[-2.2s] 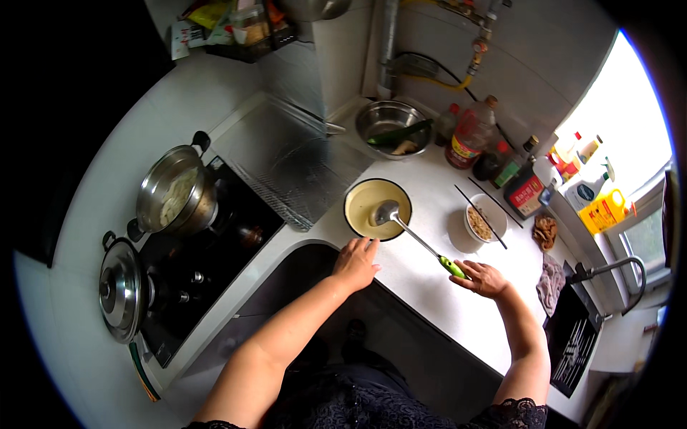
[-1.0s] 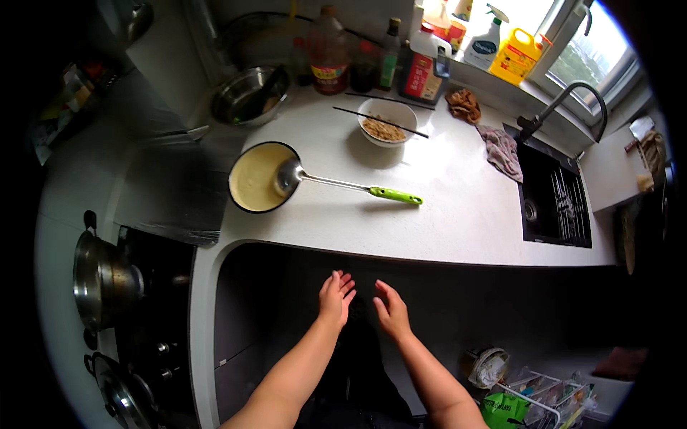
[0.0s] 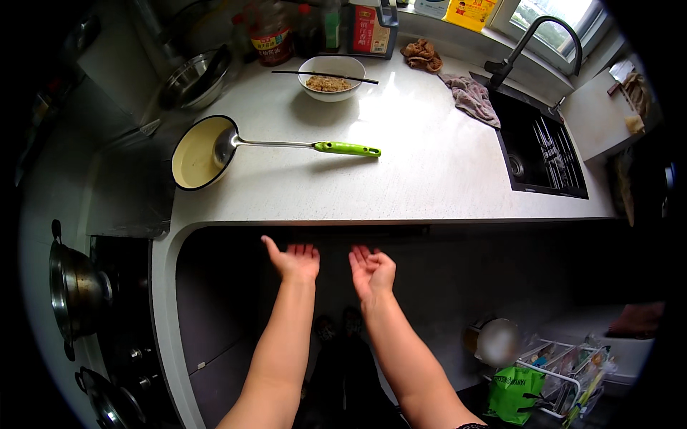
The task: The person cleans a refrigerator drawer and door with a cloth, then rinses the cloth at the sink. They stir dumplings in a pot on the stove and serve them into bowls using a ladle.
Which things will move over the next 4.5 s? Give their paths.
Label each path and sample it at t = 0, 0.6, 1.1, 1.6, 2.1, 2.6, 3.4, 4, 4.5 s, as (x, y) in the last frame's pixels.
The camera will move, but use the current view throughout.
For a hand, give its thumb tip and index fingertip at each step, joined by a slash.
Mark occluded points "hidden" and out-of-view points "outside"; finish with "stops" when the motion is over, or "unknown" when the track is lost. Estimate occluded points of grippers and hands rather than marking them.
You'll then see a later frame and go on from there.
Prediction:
white ceramic bowl: hidden (290, 276) (292, 279) (309, 275) (318, 318) (240, 327) (283, 273) (294, 231) (272, 237)
dark dish rack drawer: (333, 234) (316, 279) (309, 282) (309, 282) (309, 282) (309, 282) (331, 258) (349, 229) hidden
left hand: (263, 235)/(296, 237) (267, 319)/(304, 329) (267, 330)/(289, 334) (260, 292)/(284, 305) (293, 338)/(309, 309) (231, 359)/(238, 320) (264, 304)/(278, 272) (275, 261)/(288, 234) (257, 267)/(270, 240)
right hand: (371, 254)/(370, 248) (363, 337)/(363, 350) (281, 284)/(307, 272) (316, 279)/(338, 269) (368, 315)/(350, 301) (314, 319)/(317, 328) (364, 282)/(360, 283) (362, 229)/(361, 212) (351, 181)/(354, 157)

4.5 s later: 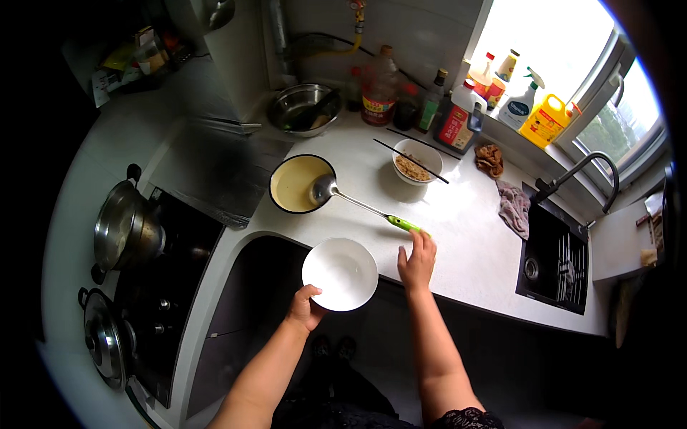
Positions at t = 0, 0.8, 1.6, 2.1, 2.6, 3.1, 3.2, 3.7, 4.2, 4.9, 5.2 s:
steel ladle with green handle: (369, 208) (351, 190) (123, 201) (128, 208) (126, 215) (126, 201) (123, 201) (112, 209) (122, 227) (127, 214) (144, 204)
white ceramic bowl: (339, 275) (250, 233) (111, 296) (113, 311) (118, 304) (120, 310) (119, 311) (117, 306) (121, 304) stops
left hand: (319, 290)/(331, 272) (237, 254)/(251, 235) (113, 321)/(118, 304) (119, 337)/(121, 321) (122, 329)/(125, 313) (124, 335)/(126, 319) (123, 336)/(126, 320) (120, 331)/(123, 315) (123, 328)/(127, 311) stops
right hand: (402, 251)/(411, 235) (392, 237)/(395, 224) (142, 197)/(125, 186) (149, 211)/(133, 206) (101, 218)/(117, 216) (107, 206)/(117, 205) (103, 206)/(113, 207) (93, 194)/(101, 195) (112, 219)/(115, 215) (121, 198)/(120, 194) (130, 170)/(138, 176)

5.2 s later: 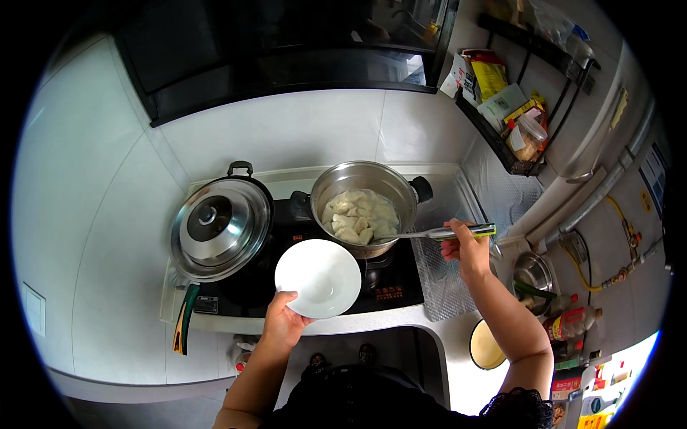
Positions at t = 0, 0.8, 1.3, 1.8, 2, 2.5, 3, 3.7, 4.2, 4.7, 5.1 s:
steel ladle with green handle: (416, 235) (414, 250) (404, 252) (393, 221) (382, 224) (382, 216) (388, 232) (395, 259) (416, 232) (420, 221) (388, 276)
white ceramic bowl: (318, 279) (328, 258) (325, 255) (316, 263) (311, 266) (304, 269) (310, 270) (314, 270) (314, 270) (321, 262) (318, 264)
left hand: (292, 292)/(304, 277) (307, 274)/(313, 257) (305, 276)/(309, 256) (296, 284)/(300, 264) (291, 288)/(293, 266) (285, 290)/(287, 268) (289, 290)/(292, 269) (293, 291)/(297, 269) (292, 288)/(302, 271) (299, 281)/(304, 264) (296, 281)/(302, 265)
right hand: (455, 220)/(448, 226) (468, 252)/(461, 245) (443, 304)/(445, 295) (397, 250)/(396, 238) (382, 233)/(386, 225) (400, 205)/(398, 209) (411, 230)/(410, 229) (415, 282)/(419, 271) (454, 218)/(449, 223) (476, 215)/(470, 214) (426, 319)/(429, 308)

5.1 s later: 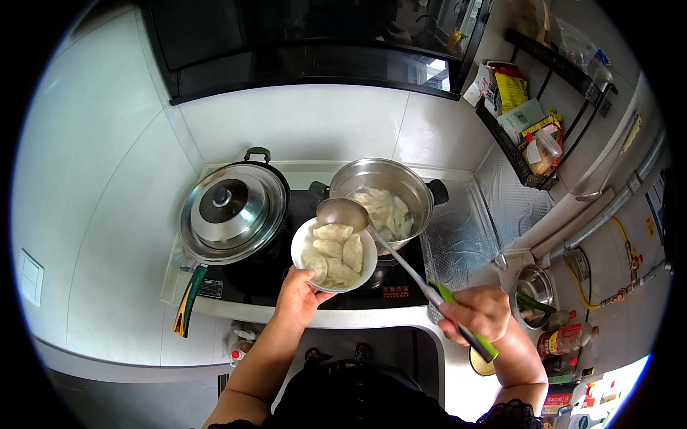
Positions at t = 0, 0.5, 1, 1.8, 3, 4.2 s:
steel ladle with green handle: (410, 270) (420, 225) (402, 219) (402, 222) (414, 249) (437, 224)
left hand: (311, 271)/(317, 256) (306, 277)/(312, 257) (301, 282)/(305, 263) (301, 279)/(305, 260) (304, 284)/(312, 267) (314, 271)/(326, 262)
right hand: (443, 316)/(448, 305) (426, 263)/(429, 251) (401, 225)/(406, 220) (427, 214)/(424, 217) (434, 267)/(439, 261) (491, 218)/(485, 217)

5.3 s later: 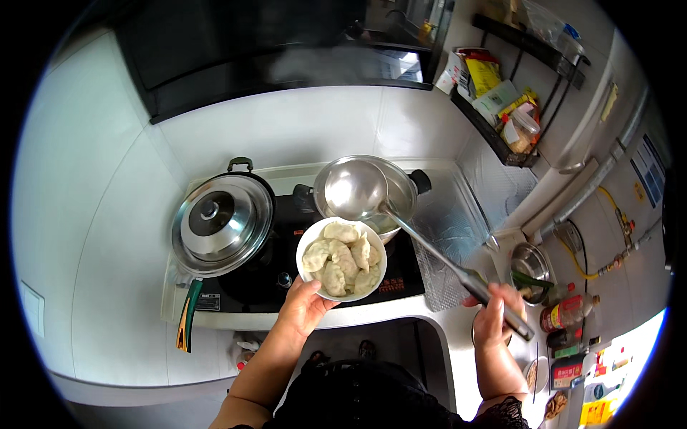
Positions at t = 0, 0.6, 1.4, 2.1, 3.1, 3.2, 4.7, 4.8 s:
steel ladle with green handle: (432, 248) (506, 347) (526, 402) (508, 387) (486, 362) (487, 361) (490, 356) (490, 356)
white ceramic bowl: (341, 260) (454, 343) (491, 381) (501, 378) stops
left hand: (317, 281)/(326, 262) (428, 350)/(439, 328) (475, 384)/(475, 378) (483, 382)/(481, 375) (481, 378)/(481, 373) (479, 379)/(479, 374) (430, 354)/(438, 368) (428, 354)/(434, 368)
right hand: (491, 301)/(492, 288) (530, 405)/(528, 393) outside/(531, 428) (515, 420)/(514, 413) (499, 389)/(498, 384) (499, 389)/(499, 384) outside/(446, 414) outside/(442, 414)

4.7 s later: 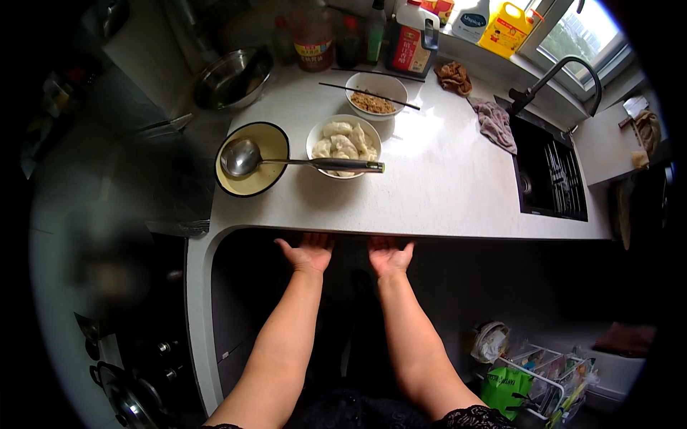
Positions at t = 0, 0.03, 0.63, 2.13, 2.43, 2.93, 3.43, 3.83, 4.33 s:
white ceramic bowl: hidden hidden (302, 273) (363, 296) (367, 289) (367, 273) (363, 266) (315, 282) (262, 268)
dark dish rack drawer: (352, 236) (352, 238) (341, 280) (346, 255) (350, 238) (351, 232) hidden hidden hidden
left hand: (275, 240)/(309, 226) (274, 243)/(309, 230) (278, 312)/(304, 318) (291, 273)/(307, 284) (283, 249)/(313, 244) (280, 229)/(315, 208) (290, 247)/(333, 239) (293, 293)/(304, 270) (241, 284)/(259, 260)
right hand: (412, 235)/(386, 228) (412, 239)/(385, 233) (370, 317)/(366, 327) (392, 310)/(374, 287) (396, 300)/(376, 277) (396, 288)/(379, 265) (395, 279)/(376, 256) (361, 273)/(342, 255) (336, 166)/(340, 170)

